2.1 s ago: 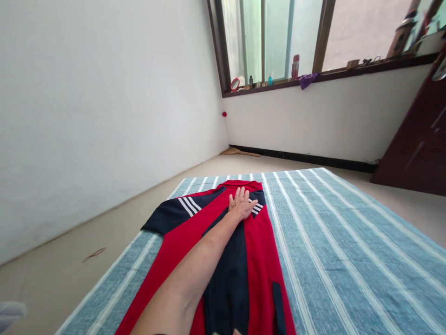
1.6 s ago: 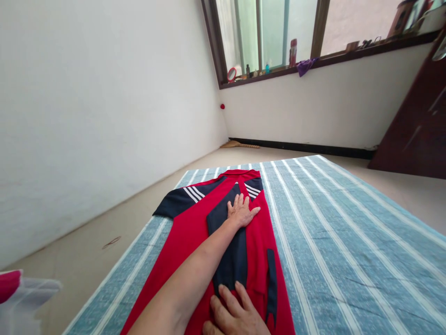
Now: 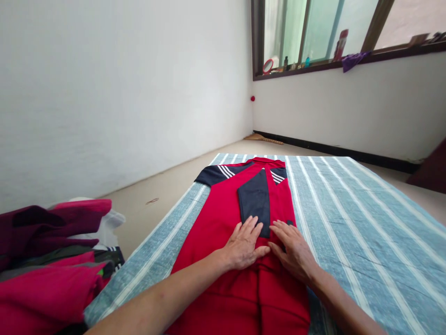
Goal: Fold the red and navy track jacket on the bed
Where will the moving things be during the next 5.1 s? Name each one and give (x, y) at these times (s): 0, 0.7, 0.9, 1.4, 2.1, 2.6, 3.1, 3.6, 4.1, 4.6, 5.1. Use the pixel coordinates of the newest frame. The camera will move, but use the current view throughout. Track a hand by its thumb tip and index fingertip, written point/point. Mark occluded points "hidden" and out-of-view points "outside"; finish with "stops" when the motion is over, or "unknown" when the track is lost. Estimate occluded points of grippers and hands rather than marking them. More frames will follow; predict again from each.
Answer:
right hand: (273, 242)/(269, 230) (274, 254)/(271, 243) (274, 269)/(275, 265) (281, 263)/(273, 269) (276, 258)/(273, 264) (282, 257)/(275, 262) (283, 256)/(273, 258) (282, 254)/(274, 257) (276, 250)/(268, 252) stops

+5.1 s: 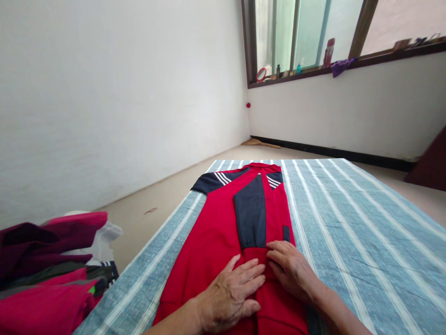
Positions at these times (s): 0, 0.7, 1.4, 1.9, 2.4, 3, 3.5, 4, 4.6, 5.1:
left hand: (260, 310)/(270, 280) (258, 311)/(267, 281) (261, 315)/(265, 284) (208, 292)/(213, 270) (187, 293)/(192, 274) stops

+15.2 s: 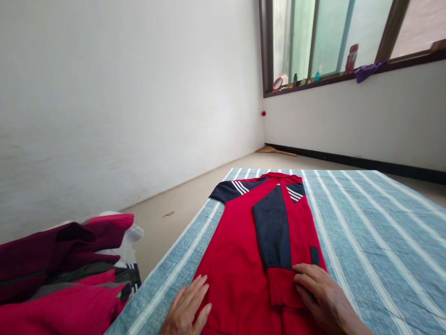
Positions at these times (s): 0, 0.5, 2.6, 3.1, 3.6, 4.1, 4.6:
red and navy track jacket: (259, 248) (259, 248) (259, 248) (259, 248) (259, 248) (265, 239) (266, 239)
right hand: (300, 285)/(291, 285) (299, 285)/(291, 285) (251, 243)/(252, 228) (251, 245)/(253, 230) (251, 248)/(252, 232) (251, 251)/(252, 234) (251, 252)/(252, 234)

